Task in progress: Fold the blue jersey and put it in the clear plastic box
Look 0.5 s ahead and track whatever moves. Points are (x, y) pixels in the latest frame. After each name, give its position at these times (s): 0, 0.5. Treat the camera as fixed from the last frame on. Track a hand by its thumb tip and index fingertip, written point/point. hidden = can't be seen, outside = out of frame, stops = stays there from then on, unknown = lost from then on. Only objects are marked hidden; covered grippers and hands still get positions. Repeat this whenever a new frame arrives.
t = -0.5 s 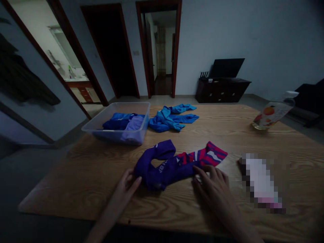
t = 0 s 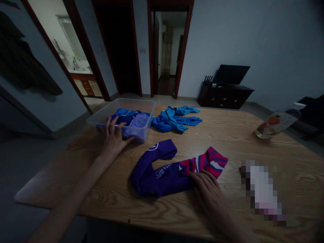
purple jersey with red stripes: (171, 173) (177, 180)
left hand: (133, 136)/(125, 122) (150, 160)/(154, 150)
right hand: (197, 186)/(189, 174) (201, 191)/(196, 189)

